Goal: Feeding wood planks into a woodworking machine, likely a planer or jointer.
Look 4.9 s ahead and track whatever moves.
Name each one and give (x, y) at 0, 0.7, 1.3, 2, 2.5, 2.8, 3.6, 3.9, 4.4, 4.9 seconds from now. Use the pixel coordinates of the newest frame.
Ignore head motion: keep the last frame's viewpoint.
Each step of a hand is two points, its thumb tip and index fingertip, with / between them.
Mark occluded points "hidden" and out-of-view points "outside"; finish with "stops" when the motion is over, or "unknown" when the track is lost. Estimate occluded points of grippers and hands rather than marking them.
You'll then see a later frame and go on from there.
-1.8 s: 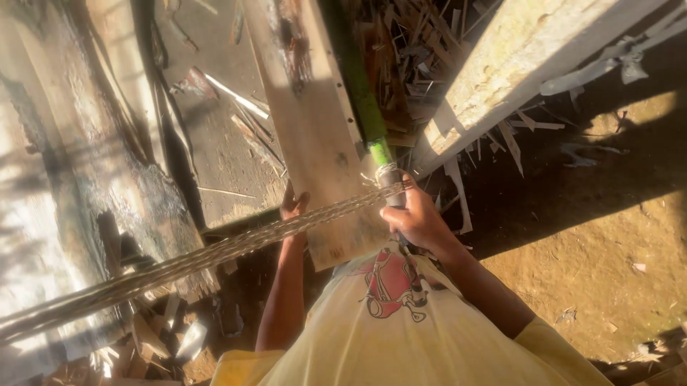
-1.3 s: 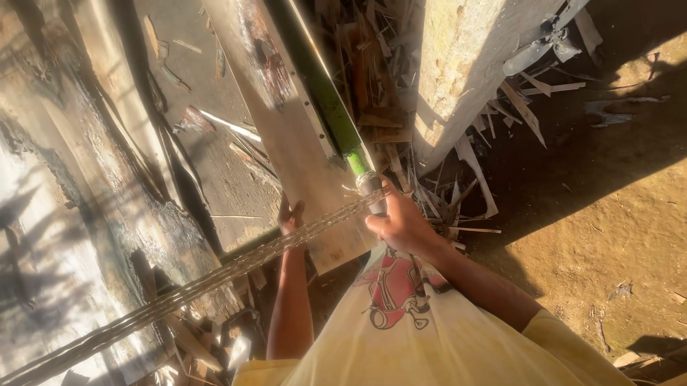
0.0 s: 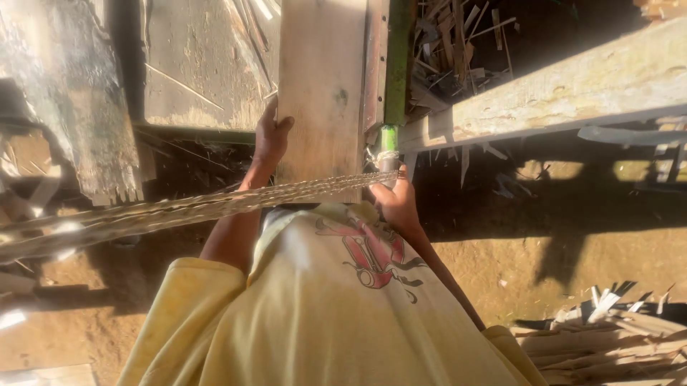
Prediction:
green cutter blade lever with handle: (394, 102) (408, 35) (408, 35) (408, 35) (408, 35) (404, 32) (408, 25) (398, 23) (399, 35) (404, 31)
thin wood plank with bark patch: (320, 102) (309, 62) (322, 46) (321, 47) (334, 39) (339, 46) (365, 69) (355, 59) (356, 61) (357, 54)
narrow wood strip with a knot: hidden hidden (427, 52) outside (146, 71) stops
left hand: (292, 118)/(282, 90) (288, 116)/(288, 108) (281, 112)/(284, 108) (292, 125)/(299, 104) (310, 124)/(307, 114) (310, 130)/(308, 106) (329, 142)/(340, 141) (335, 122)/(344, 129) (338, 119)/(328, 102) (340, 120)/(331, 104)
right hand: (377, 180)/(383, 166) (371, 125)/(357, 119) (417, 133)/(424, 132) outside (414, 72)/(434, 45) (394, 171)/(392, 157) (390, 169)/(396, 155) (379, 167)/(388, 142) (381, 171)/(390, 144) (383, 171)/(393, 145)

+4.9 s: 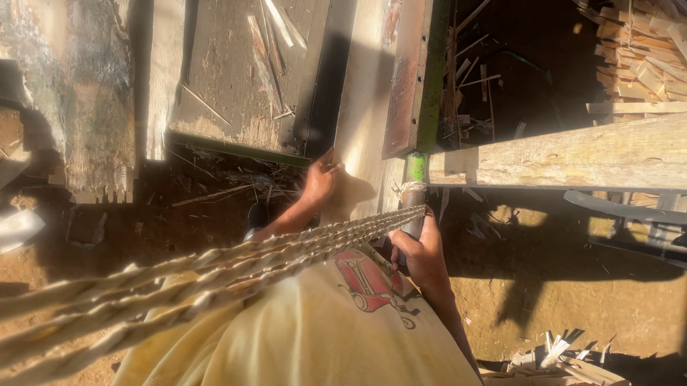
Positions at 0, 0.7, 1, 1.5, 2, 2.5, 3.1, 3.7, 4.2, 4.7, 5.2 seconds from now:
green cutter blade lever with handle: (427, 109) (409, 120) (409, 118) (409, 119) (412, 120) (417, 121) (398, 128) (430, 118) (437, 120) (435, 120) (416, 106)
thin wood plank with bark patch: (365, 107) (356, 118) (359, 108) (366, 104) (364, 107) (365, 121) (352, 114) (353, 83) (341, 85) (351, 91) (353, 98)
left hand: (340, 164)/(332, 147) (338, 161)/(332, 141) (341, 156)/(344, 135) (354, 129)/(348, 108) (351, 131)/(339, 99) (353, 126)/(341, 94) (343, 130)/(332, 103) (325, 125)/(331, 124) (284, 121)/(325, 125) (300, 129)/(334, 128) (306, 144)/(310, 147)
right hand: (394, 232)/(403, 206) (377, 230)/(386, 210) (373, 222)/(382, 210) (380, 218)/(392, 203) (384, 219)/(397, 200) (391, 216)/(405, 198) (377, 217)/(390, 206) (399, 219)/(406, 205) (405, 218)/(410, 205) (403, 219)/(407, 205) (406, 207)/(406, 198)

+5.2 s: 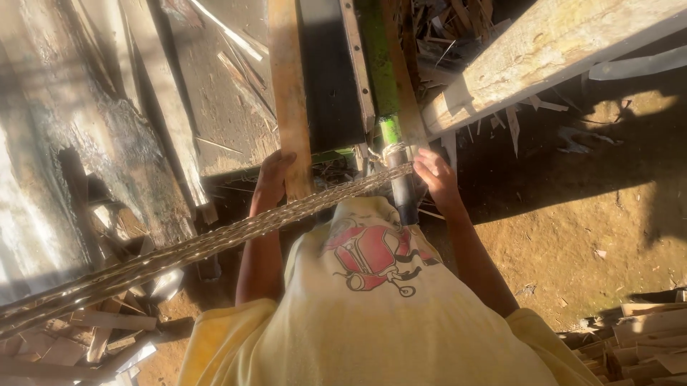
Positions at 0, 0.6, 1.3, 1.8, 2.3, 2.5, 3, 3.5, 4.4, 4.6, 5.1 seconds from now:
thin wood plank with bark patch: (290, 96) (279, 90) (263, 96) (246, 95) (224, 103) stops
narrow wood strip with a knot: (166, 96) (166, 96) (166, 96) (166, 96) (166, 96) (167, 107) (164, 129) (191, 108) (169, 130) (188, 128) (205, 109)
pale wood sheet with split end: (406, 80) (398, 60) (414, 1) outside hidden hidden hidden hidden hidden hidden hidden
left hand: (288, 152)/(298, 151) (280, 179)/(282, 180) (283, 182)/(288, 174) (287, 185)/(271, 181) (215, 178)/(189, 177) (208, 174)/(199, 176) (204, 201)/(210, 186) (199, 143)/(222, 136) (197, 130)/(191, 121) (214, 121)/(213, 116) (233, 104)/(232, 104)
right hand: (418, 166)/(421, 155) (404, 140)/(406, 141) (451, 98)/(446, 84) (391, 33)/(391, 15) (118, 49)/(113, 19) (185, 83)/(168, 52) (262, 261)/(254, 233) (283, 203)/(272, 177) (384, 185)/(387, 166) (376, 182)/(384, 164) (386, 175)/(397, 158)

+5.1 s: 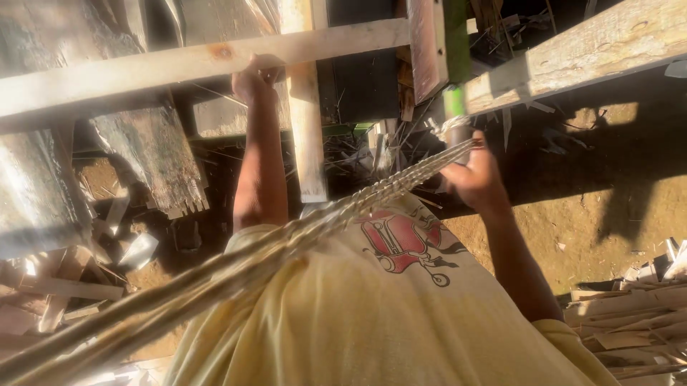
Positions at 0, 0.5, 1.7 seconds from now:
narrow wood strip with a knot: (220, 59) (201, 46) (276, 56)
left hand: (256, 58)/(253, 59) (234, 59)/(219, 48) (302, 107)/(299, 89)
right hand: (440, 162)/(451, 146) (428, 167)/(435, 154) (439, 163)/(449, 148)

